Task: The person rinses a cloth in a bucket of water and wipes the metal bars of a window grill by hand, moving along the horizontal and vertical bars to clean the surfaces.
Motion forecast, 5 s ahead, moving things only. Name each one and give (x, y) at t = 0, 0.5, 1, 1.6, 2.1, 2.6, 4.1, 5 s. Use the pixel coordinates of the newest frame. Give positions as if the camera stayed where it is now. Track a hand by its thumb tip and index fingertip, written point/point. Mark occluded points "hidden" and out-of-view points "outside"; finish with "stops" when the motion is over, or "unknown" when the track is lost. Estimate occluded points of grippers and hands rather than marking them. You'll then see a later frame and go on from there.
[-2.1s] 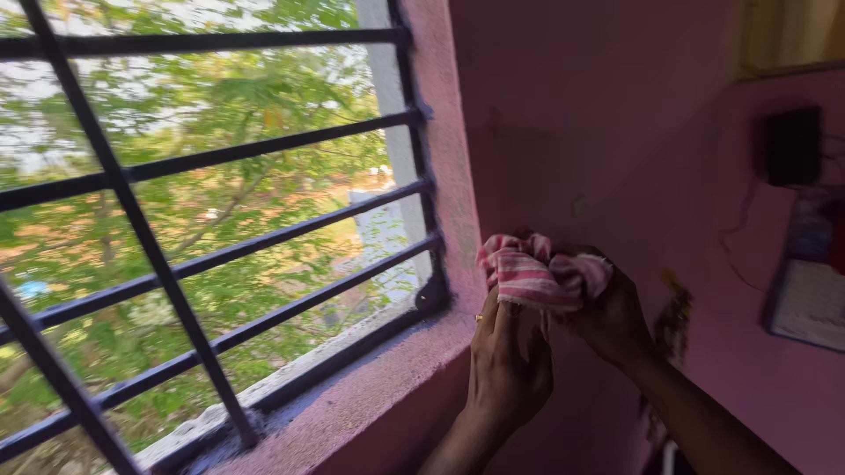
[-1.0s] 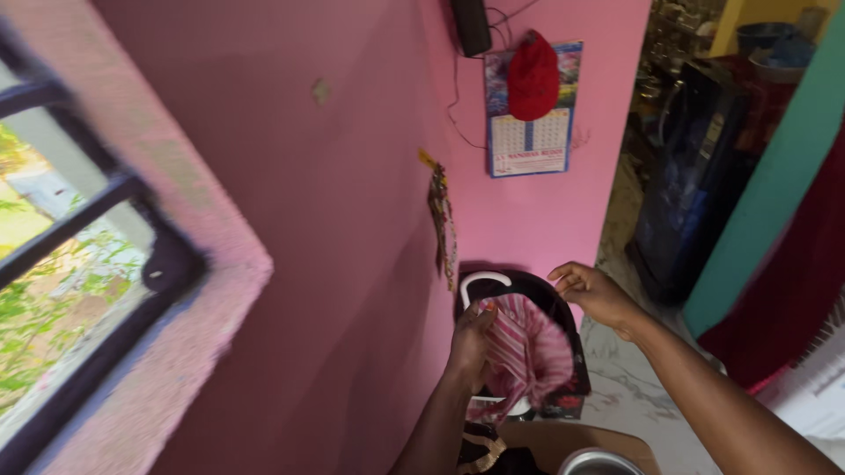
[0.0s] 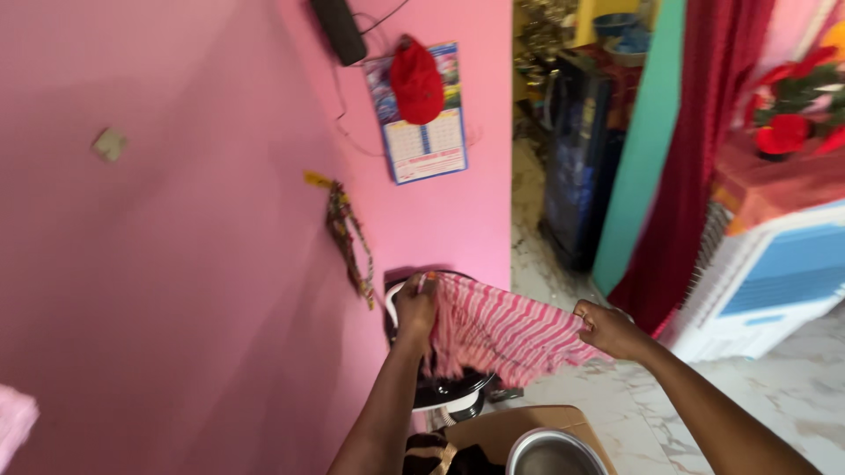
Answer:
pink striped cloth: (502, 332) (521, 334) (570, 376) (586, 406) (571, 425) (563, 392) stops
left hand: (432, 275)/(434, 278) (459, 282)/(457, 290) (558, 328)/(574, 343) (548, 385)/(551, 382) (534, 401)/(535, 400) (541, 413)/(538, 399) (540, 391)/(536, 391) (539, 390)/(546, 399)
right hand: (579, 335)/(580, 317) (590, 326)/(582, 322) (568, 358)/(577, 356) (607, 421)/(599, 407) (584, 448)/(574, 437) (576, 466)/(571, 458) (569, 413)/(559, 405) (559, 396)/(555, 399)

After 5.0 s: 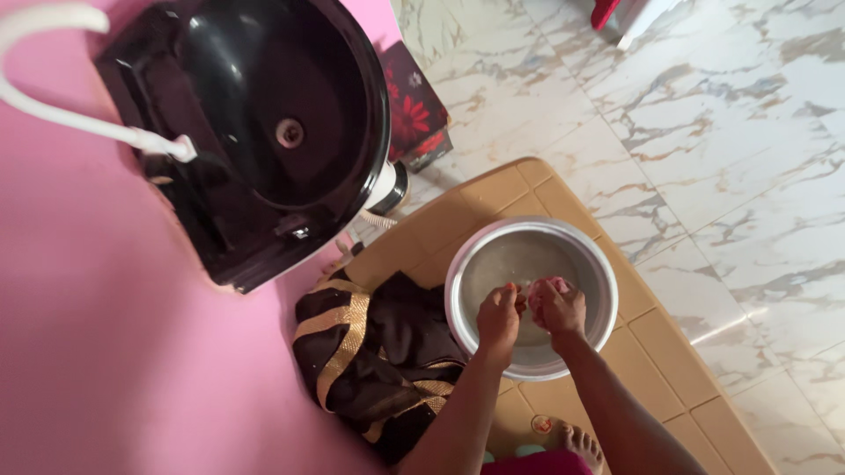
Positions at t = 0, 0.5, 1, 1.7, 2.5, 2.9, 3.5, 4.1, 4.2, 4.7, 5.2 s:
pink striped cloth: (544, 298) (560, 311) (582, 314) (570, 302) (584, 277) (513, 192) (321, 216) hidden hidden hidden hidden
left hand: (511, 286)/(522, 289) (518, 297)/(522, 301) (534, 295)/(535, 301) (548, 285)/(540, 246) (581, 268)/(589, 235) (505, 226)/(494, 196) (429, 274)/(407, 183) unknown
right hand: (541, 286)/(536, 293) (544, 298)/(540, 311) (559, 299)/(564, 308) (581, 274)/(575, 227) (616, 173)/(540, 198) (553, 98)/(548, 92) (459, 91)/(338, 160) unknown

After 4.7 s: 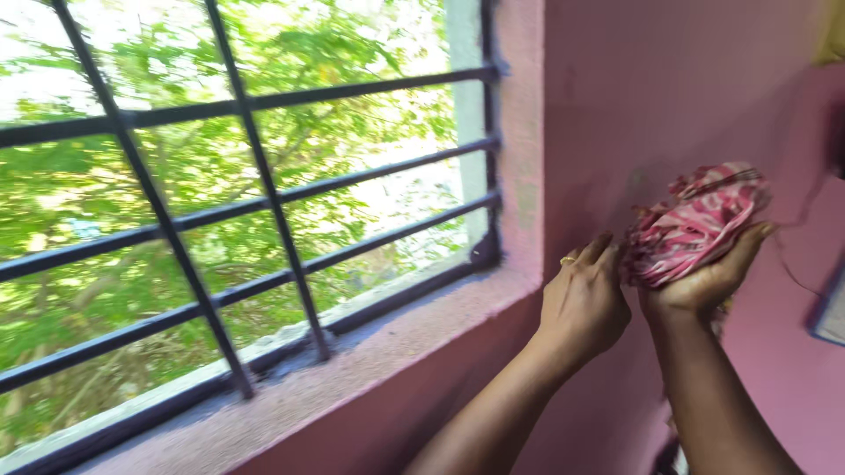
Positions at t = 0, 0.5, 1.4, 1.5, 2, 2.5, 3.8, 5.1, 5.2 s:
pink striped cloth: (693, 224) (538, 161) (269, 53) (265, 57) (329, 56) (294, 58) (329, 73) (308, 79) (344, 75)
left hand: (607, 284)/(622, 240) (369, 167)/(367, 144) (113, 43)/(95, 66) (104, 39)/(100, 69) (127, 59)/(89, 68) (121, 55)/(98, 66) (136, 47)/(101, 58) (143, 55)/(107, 62) (147, 53)/(106, 64)
right hand: (775, 234)/(724, 183) (603, 168)/(559, 119) outside/(203, 3) outside/(174, 19) outside/(324, 45) (285, 27)/(314, 25) (323, 70)/(331, 81) (314, 75)/(305, 56) (345, 67)/(344, 47)

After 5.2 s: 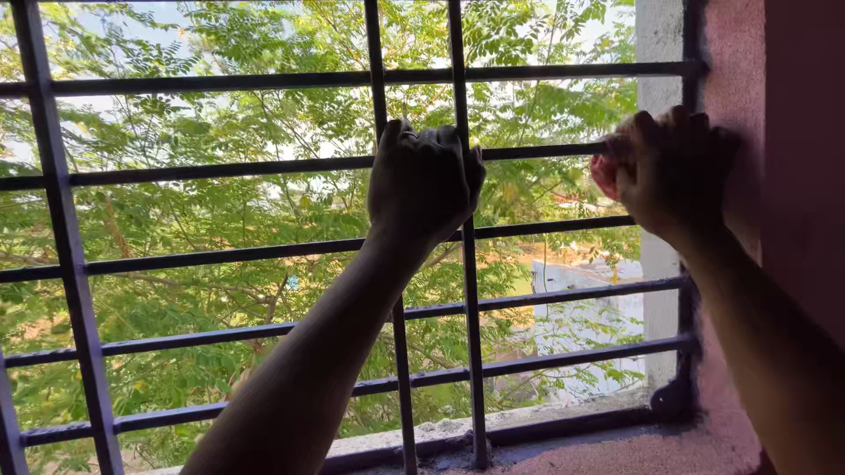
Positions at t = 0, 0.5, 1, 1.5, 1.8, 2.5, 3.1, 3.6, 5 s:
pink striped cloth: (610, 169) (558, 175) (487, 199) (592, 175) (534, 140) (624, 172) (517, 193) (501, 228) (598, 196)
left hand: (480, 150)/(446, 156) (485, 151)/(449, 158) (476, 147)/(459, 151) (405, 163)/(384, 166) (404, 162)/(387, 167) (410, 162)/(389, 169) (410, 166)/(381, 148) (465, 176)/(459, 155) (497, 152)/(489, 146)
right hand: (613, 162)/(618, 145) (564, 171)/(570, 152) (474, 165)/(489, 147) (549, 160)/(545, 169) (510, 127)/(501, 136) (580, 95)/(599, 171) (523, 189)/(505, 143) (456, 189)/(477, 148) (584, 180)/(599, 156)

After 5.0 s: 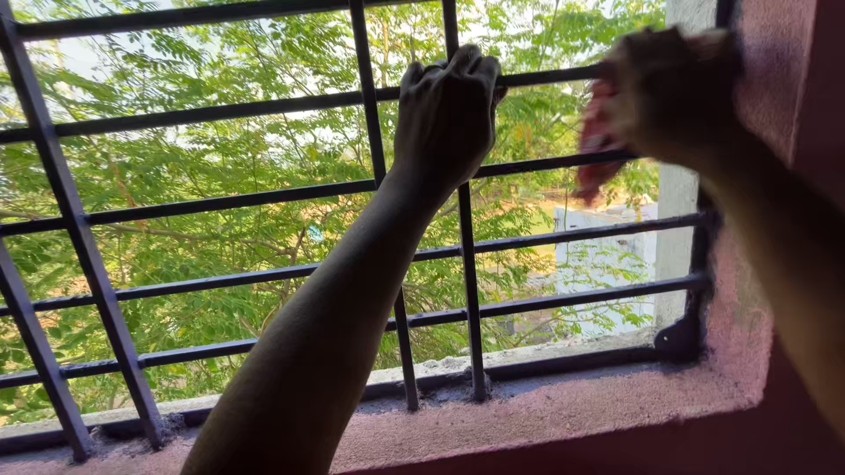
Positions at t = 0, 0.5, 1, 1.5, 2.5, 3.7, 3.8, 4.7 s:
pink striped cloth: (607, 132) (520, 166) (544, 174) (637, 143) (595, 136) (583, 81) (620, 81) (547, 92)
left hand: (495, 85)/(486, 80) (490, 93)/(509, 26) (494, 75)/(500, 4) (489, 84)/(502, 58) (566, 155)/(571, 98) (470, 87)/(439, 58) (468, 87)/(438, 61) (471, 90)/(445, 76)
right hand: (593, 114)/(610, 87) (504, 107)/(517, 89) (496, 105)/(520, 72) (618, 86)/(631, 88) (590, 103)/(599, 90) (549, 94)/(576, 78) (589, 94)/(616, 74) (527, 112)/(526, 82)

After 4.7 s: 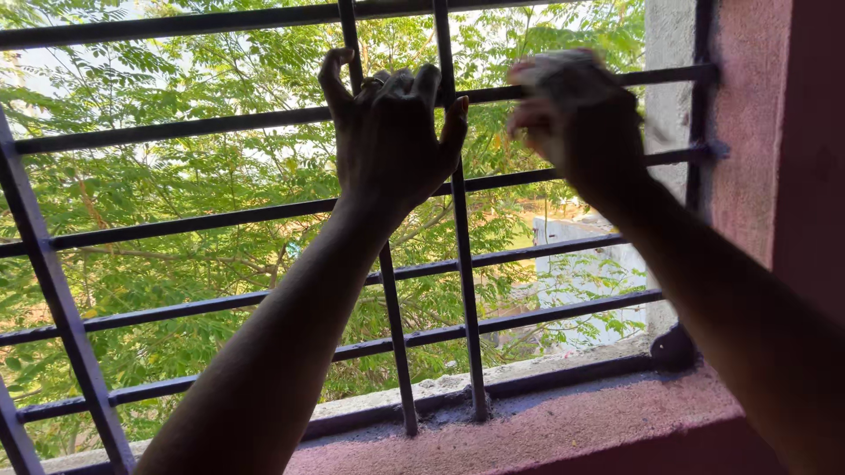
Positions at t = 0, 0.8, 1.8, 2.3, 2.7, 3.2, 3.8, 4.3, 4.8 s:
pink striped cloth: (539, 103) (512, 112) (613, 159) (562, 160) (459, 159) (467, 163) (493, 176) (509, 181) (566, 171)
left hand: (461, 101)/(432, 86) (455, 95)/(438, 95) (460, 143)/(428, 175) (451, 145)/(422, 173) (451, 150)/(417, 178) (446, 150)/(416, 181) (440, 151)/(408, 186) (443, 151)/(412, 189) (444, 150)/(409, 197)
right hand: (517, 123)/(518, 93) (503, 127)/(490, 82) (590, 167)/(605, 125) (560, 162)/(570, 152) (454, 187)/(459, 160) (448, 175)/(464, 164) (502, 170)/(513, 158) (523, 185)/(537, 168) (598, 160)/(584, 144)

